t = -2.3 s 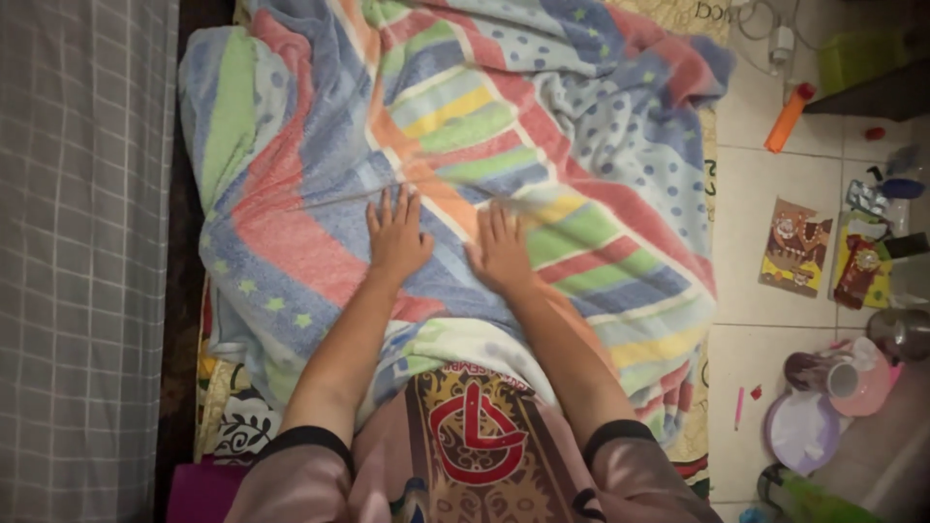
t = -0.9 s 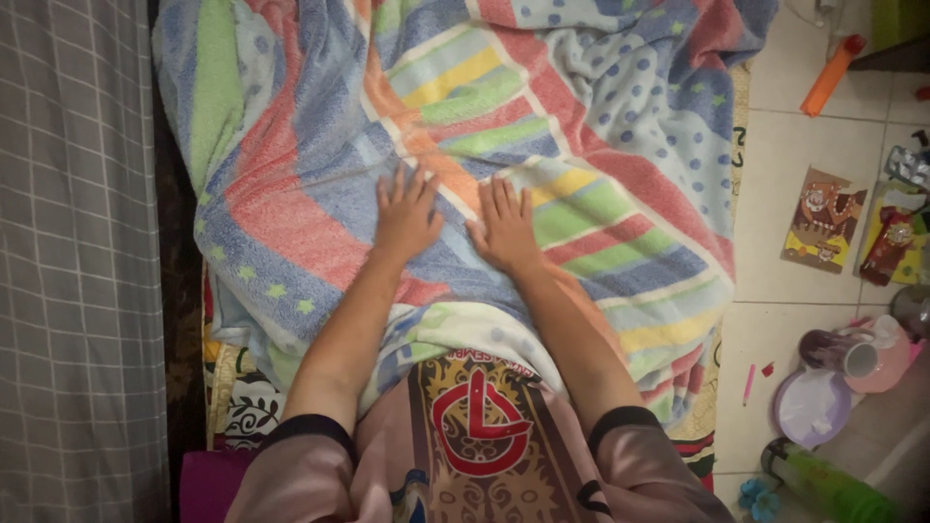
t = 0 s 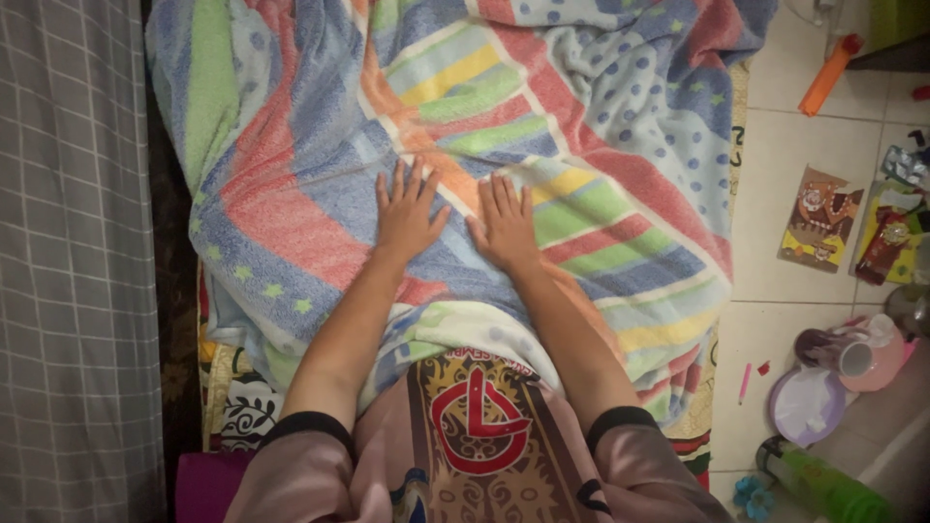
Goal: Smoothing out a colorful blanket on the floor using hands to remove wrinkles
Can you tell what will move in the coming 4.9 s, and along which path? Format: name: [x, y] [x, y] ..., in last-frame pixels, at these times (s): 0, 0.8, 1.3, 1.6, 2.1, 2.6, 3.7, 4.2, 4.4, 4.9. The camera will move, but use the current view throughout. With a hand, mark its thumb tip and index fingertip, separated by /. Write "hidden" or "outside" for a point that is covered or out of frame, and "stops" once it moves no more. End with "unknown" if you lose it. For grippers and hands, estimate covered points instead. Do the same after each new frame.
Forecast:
left hand: [449, 209]/[439, 171] [451, 205]/[435, 167] [451, 203]/[431, 165] [455, 207]/[435, 168] [457, 210]/[440, 172] [459, 211]/[442, 173] [462, 213]/[447, 174] [444, 193]/[414, 156] [449, 201]/[424, 163] [464, 215]/[447, 176]
right hand: [465, 218]/[480, 180] [482, 206]/[505, 172] [482, 204]/[504, 170] [475, 210]/[495, 174] [484, 204]/[508, 169] [469, 216]/[488, 178] [471, 214]/[489, 176] [472, 213]/[490, 176] [481, 206]/[505, 170] [475, 214]/[490, 178]

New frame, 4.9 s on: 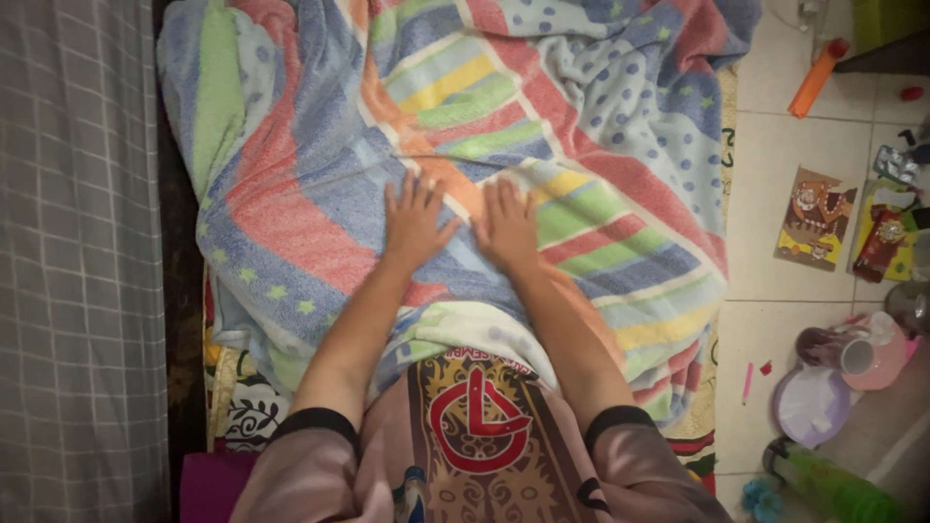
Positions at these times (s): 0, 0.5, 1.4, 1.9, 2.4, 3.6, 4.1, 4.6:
left hand: [462, 218]/[445, 180] [451, 216]/[430, 180] [449, 218]/[431, 180] [449, 218]/[430, 180] [449, 219]/[431, 181] [448, 219]/[430, 180] [448, 219]/[430, 181] [441, 230]/[428, 191]
right hand: [473, 217]/[487, 182] [479, 219]/[496, 185] [476, 221]/[497, 186] [474, 222]/[493, 186] [475, 219]/[495, 185] [478, 217]/[502, 184] [472, 226]/[491, 191] [475, 235]/[495, 200]

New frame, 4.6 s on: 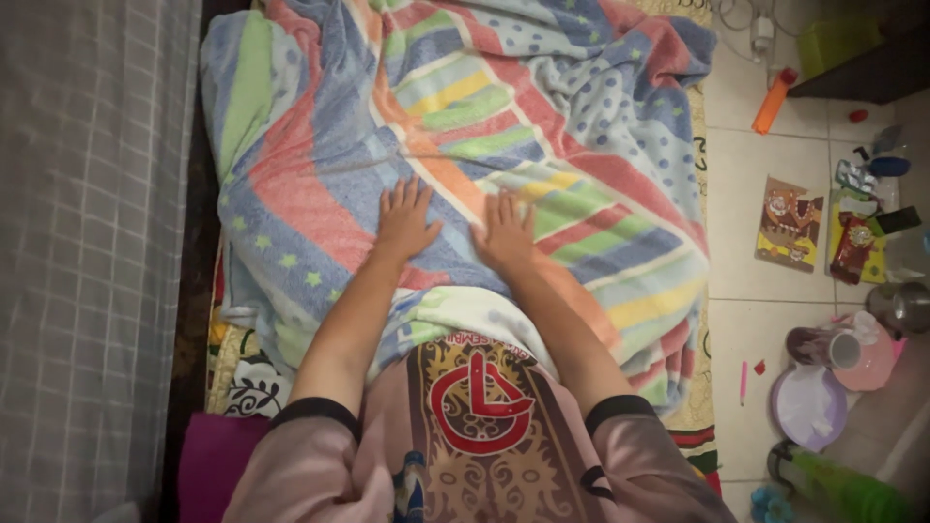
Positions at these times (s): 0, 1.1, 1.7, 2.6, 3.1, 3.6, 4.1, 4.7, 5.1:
colorful patterned fleece blanket: [462, 186] [460, 209] [461, 184] [452, 172] [454, 177] stops
left hand: [440, 224]/[429, 188] [436, 243]/[427, 210] [448, 234]/[436, 198] [459, 205]/[446, 164] [459, 207]/[446, 170] [453, 214]/[442, 177] stops
right hand: [471, 226]/[490, 196] [468, 246]/[483, 212] [459, 229]/[476, 195] [465, 210]/[479, 174] [455, 224]/[465, 191] [464, 223]/[479, 189] [460, 224]/[476, 188] [460, 220]/[476, 187] [473, 212]/[494, 182]

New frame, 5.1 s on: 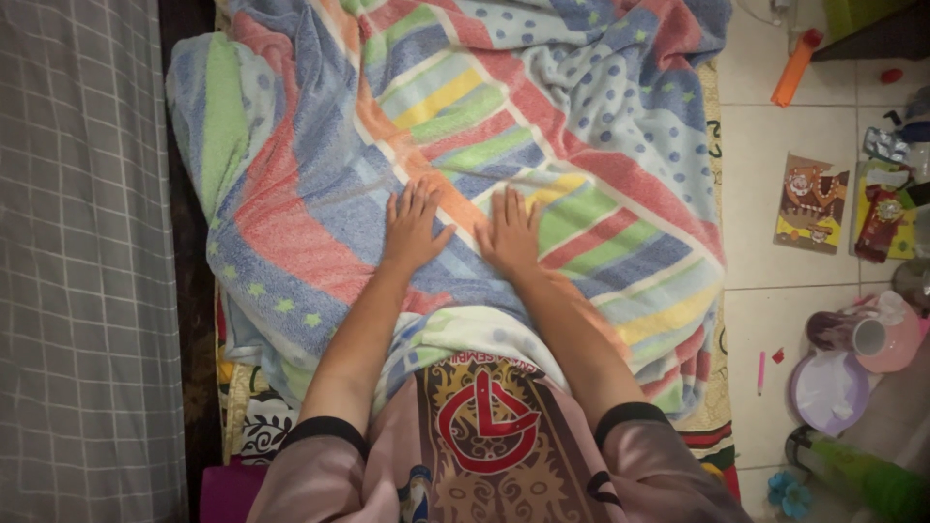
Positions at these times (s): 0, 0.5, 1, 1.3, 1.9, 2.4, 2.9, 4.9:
left hand: [454, 228]/[440, 191] [455, 228]/[441, 191] [454, 228]/[440, 191] [455, 228]/[441, 190] [454, 228]/[441, 190] [454, 228]/[440, 191] [454, 229]/[439, 191] outside
right hand: [475, 225]/[495, 191] [475, 225]/[495, 192] [467, 231]/[484, 195] [466, 231]/[482, 195] [471, 228]/[489, 193] [458, 240]/[468, 204] [461, 238]/[476, 200] [450, 229]/[464, 195]

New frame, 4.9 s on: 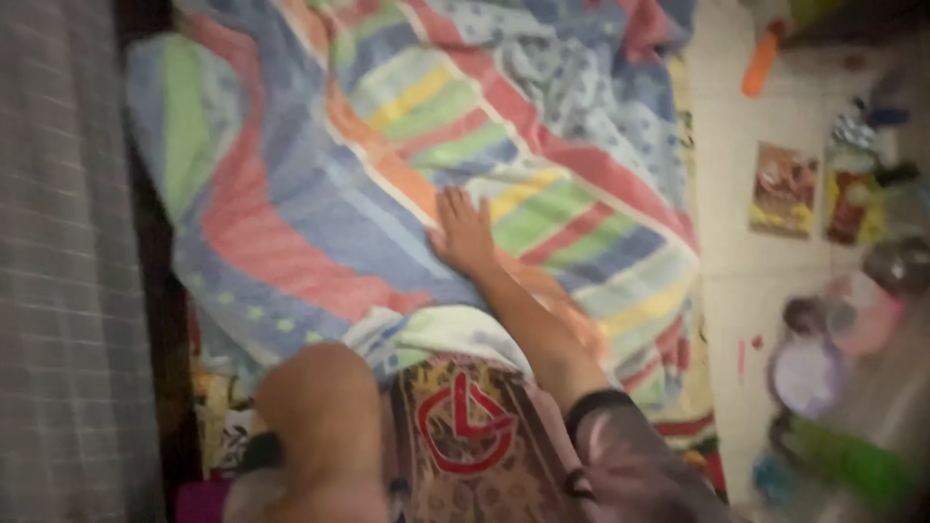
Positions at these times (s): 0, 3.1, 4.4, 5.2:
right hand: [421, 234]/[433, 198] [380, 225]/[396, 187] [396, 224]/[410, 185] [432, 235]/[432, 194]

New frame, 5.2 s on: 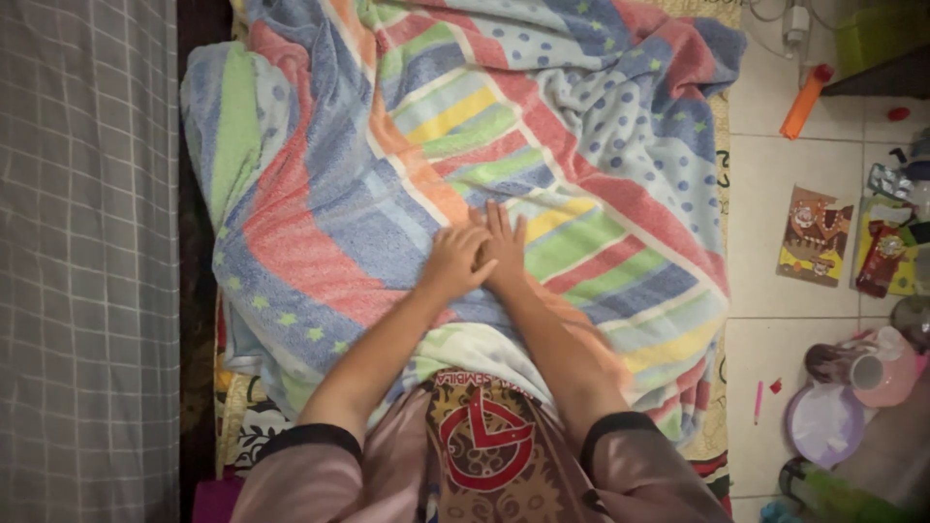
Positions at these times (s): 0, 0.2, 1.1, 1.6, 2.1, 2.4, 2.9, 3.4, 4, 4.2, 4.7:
left hand: [498, 264]/[493, 238] [483, 247]/[459, 215] [461, 234]/[448, 196] [462, 236]/[449, 198] [446, 225]/[452, 202] [450, 227]/[451, 200] [450, 229]/[450, 200] [455, 231]/[450, 200] [454, 231]/[450, 200] [455, 231]/[450, 200] [462, 236]/[453, 203]
right hand: [468, 248]/[473, 208] [475, 243]/[492, 200] [467, 235]/[493, 199] [471, 229]/[498, 198] [476, 227]/[501, 196] [476, 227]/[502, 196] [474, 228]/[499, 197] stops

